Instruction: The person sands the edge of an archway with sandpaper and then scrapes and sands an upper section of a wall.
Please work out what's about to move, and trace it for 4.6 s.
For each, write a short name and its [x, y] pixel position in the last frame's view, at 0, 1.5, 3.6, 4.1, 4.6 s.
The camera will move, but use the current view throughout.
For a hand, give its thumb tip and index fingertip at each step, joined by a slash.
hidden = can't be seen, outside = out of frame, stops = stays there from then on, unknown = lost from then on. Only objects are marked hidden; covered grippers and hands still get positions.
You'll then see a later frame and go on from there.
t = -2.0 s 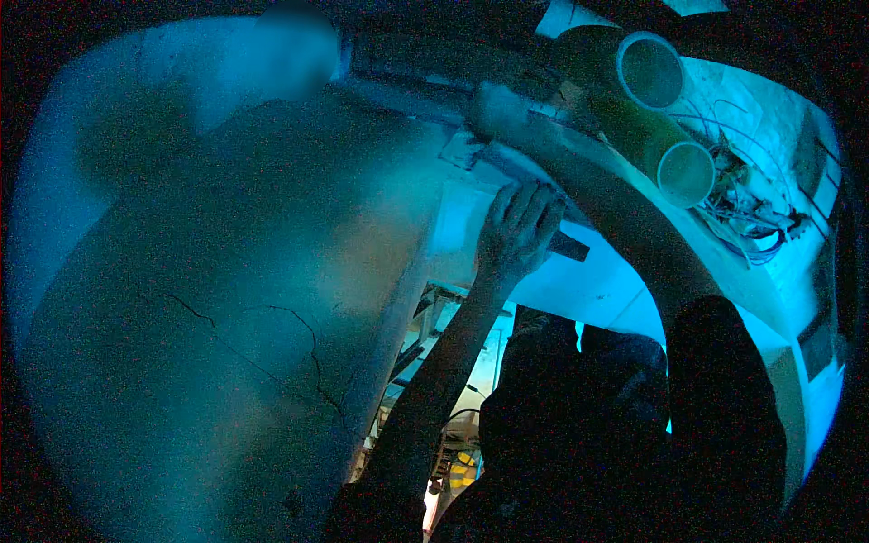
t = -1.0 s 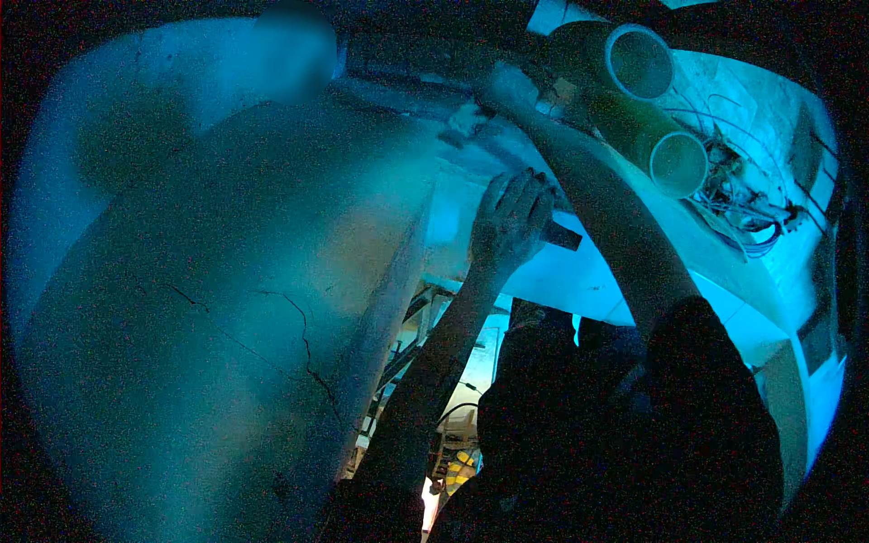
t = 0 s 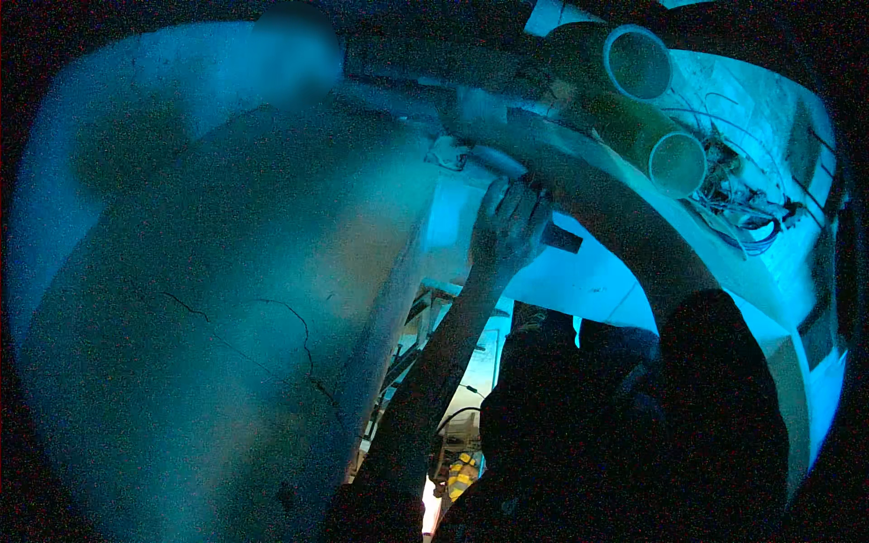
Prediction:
folded piece of sandpaper: [449, 152] [460, 141] [616, 246] [543, 252] hidden
dark-handled scraper: [559, 238] [558, 238] [541, 220] [501, 238] hidden
left hand: [541, 219]/[543, 198] [541, 226]/[538, 204] [565, 229]/[552, 243] [544, 249]/[537, 230] unknown
right hand: [469, 79]/[486, 80] [476, 102]/[484, 96] [671, 214]/[668, 194] unknown

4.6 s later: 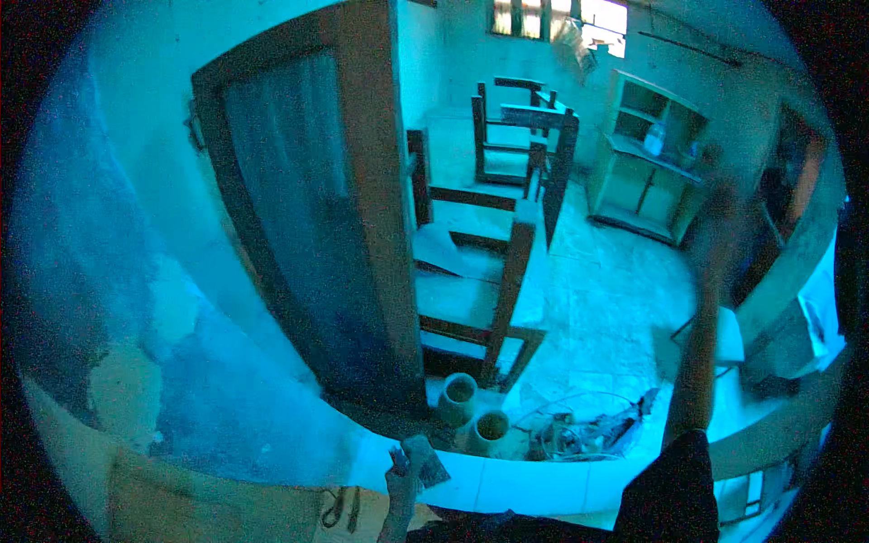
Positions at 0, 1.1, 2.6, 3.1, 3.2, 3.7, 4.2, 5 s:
folded piece of sandpaper: hidden [442, 441] [507, 481] [381, 450] [309, 314] [359, 470] [418, 490] [235, 460]
dark-handled scraper: hidden [427, 448] [436, 497] outside outside outside outside outside
right hand: [631, 293]/[623, 290] [450, 441]/[447, 441] [504, 477]/[502, 479] [402, 418]/[391, 411] [382, 343]/[378, 321] [383, 475]/[388, 464] [401, 491]/[403, 500] [250, 468]/[247, 457]

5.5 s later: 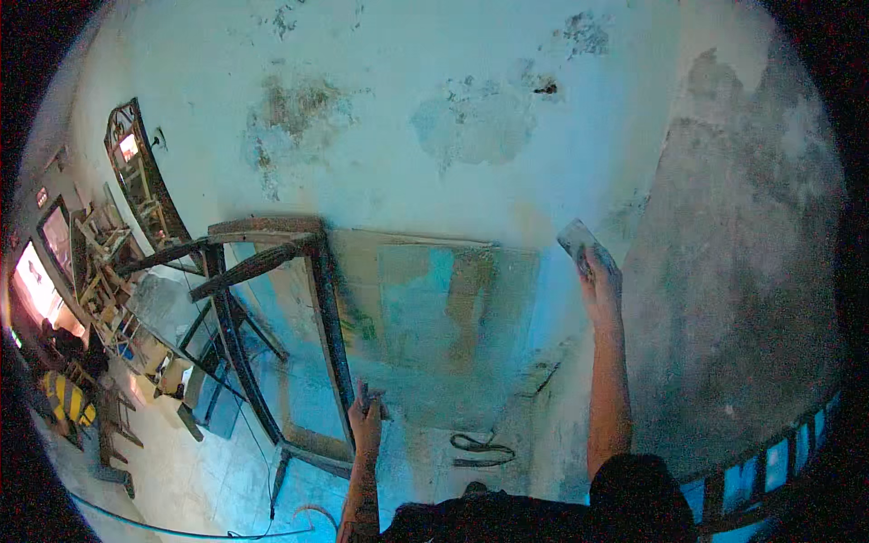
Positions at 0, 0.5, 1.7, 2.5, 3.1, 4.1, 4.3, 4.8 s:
folded piece of sandpaper: [577, 242] [520, 131] outside outside [555, 515] [575, 490] [576, 489] [567, 492]
dark-handled scraper: [364, 398] [374, 384] [490, 416] [526, 430] [563, 442] [569, 452] [569, 452] [564, 465]
left hand: [375, 398]/[380, 392] [383, 382]/[390, 381] [499, 423]/[499, 431] unknown
right hand: [592, 252]/[589, 247] [515, 134]/[520, 130] [527, 512]/[532, 509] outside [560, 515]/[562, 508] [581, 498]/[585, 492] stops

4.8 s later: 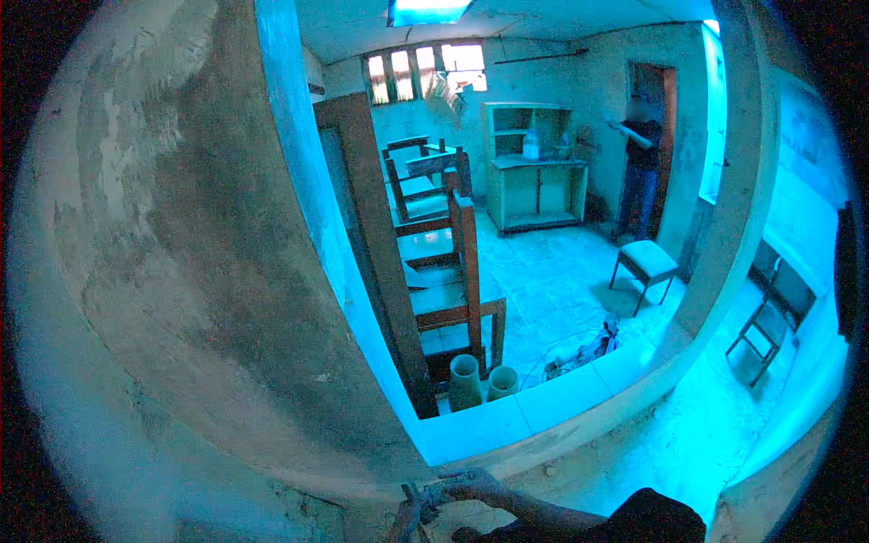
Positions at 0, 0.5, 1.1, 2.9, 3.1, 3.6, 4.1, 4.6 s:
folded piece of sandpaper: [439, 491] [449, 485] [454, 484] [445, 488] [449, 485] [414, 510] outside [136, 536]
dark-handled scraper: [410, 495] [411, 491] [415, 494] [406, 505] [412, 499] [390, 530] outside outside
left hand: [421, 493]/[423, 494] [421, 487]/[424, 493] [429, 492]/[433, 489] [432, 485]/[423, 474] [429, 487]/[424, 476] [416, 497]/[418, 486] outside outside
right hand: [448, 484]/[441, 479] [675, 323]/[685, 317] [758, 250]/[773, 251] [785, 426]/[797, 410] [547, 348]/[539, 360] [423, 500]/[417, 504] outside [142, 542]/[140, 540]

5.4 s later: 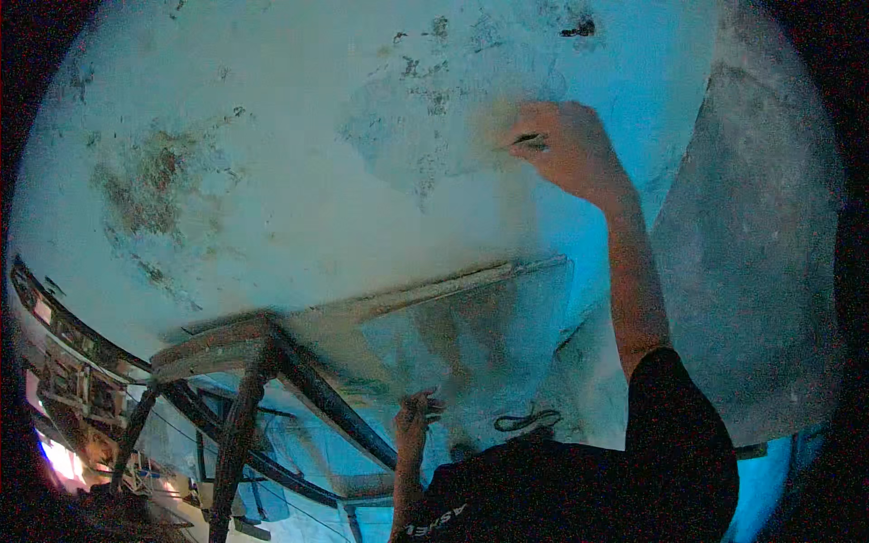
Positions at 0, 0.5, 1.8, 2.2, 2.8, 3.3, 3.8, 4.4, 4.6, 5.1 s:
folded piece of sandpaper: [524, 140] [548, 145] [530, 157] [524, 156] [525, 149] [493, 170] [546, 149] [528, 156] [495, 166] [475, 336]
dark-handled scraper: [425, 406] [422, 403] [403, 421] [403, 417] [392, 420] [390, 415] [392, 417] [393, 421] [397, 419] [402, 423]
left hand: [420, 398]/[432, 394] [422, 393]/[431, 389] [399, 409]/[412, 406] [398, 409]/[411, 406] [393, 411]/[402, 406] [385, 408]/[396, 402] [389, 407]/[401, 403] [388, 413]/[401, 408] [398, 415]/[408, 408] [406, 423]/[406, 406]
right hand: [519, 145]/[521, 137] [526, 149]/[527, 143] [506, 166]/[506, 159] [503, 160]/[502, 153] [496, 159]/[500, 157] [489, 168]/[496, 164] [507, 155]/[516, 151] [503, 161]/[518, 155] [483, 172]/[497, 167] [462, 352]/[471, 338]

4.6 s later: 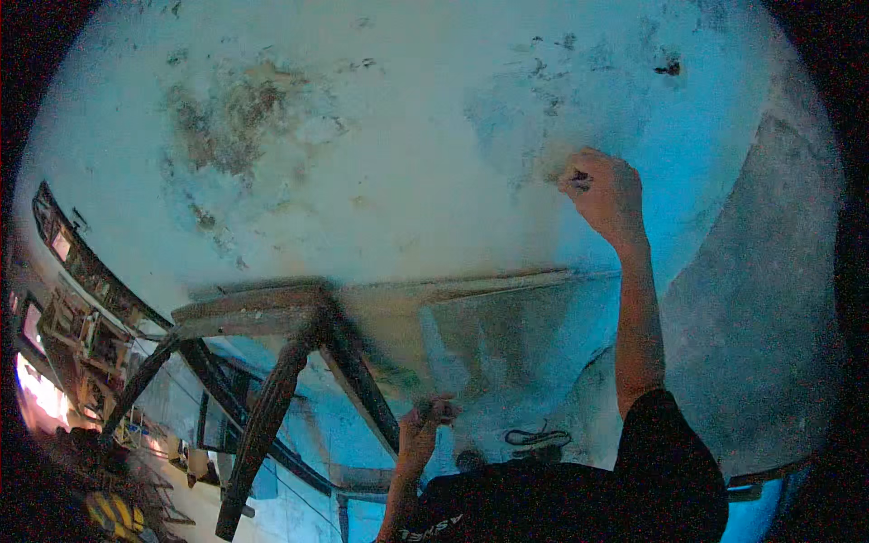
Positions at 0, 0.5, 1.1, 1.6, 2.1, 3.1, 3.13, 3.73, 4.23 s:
folded piece of sandpaper: [574, 178] [531, 334] [496, 395] [495, 397] [493, 407] [601, 465] [614, 475] outside outside
dark-handled scraper: [436, 410] [438, 415] [455, 416] [458, 412] [463, 416] [517, 443] [529, 449] [606, 522] [607, 520]
left hand: [439, 406]/[447, 400] [444, 415]/[444, 399] [459, 412]/[463, 398] [464, 407]/[466, 393] [466, 411]/[471, 399] [527, 452]/[526, 443] [533, 461]/[532, 452] [605, 532]/[602, 528] [598, 539]/[590, 534]
right hand: [563, 182]/[576, 180] [516, 348]/[526, 336] [490, 409]/[490, 397] [495, 408]/[492, 398] [494, 413]/[493, 402] [591, 470]/[593, 463] [598, 480]/[601, 472] outside outside

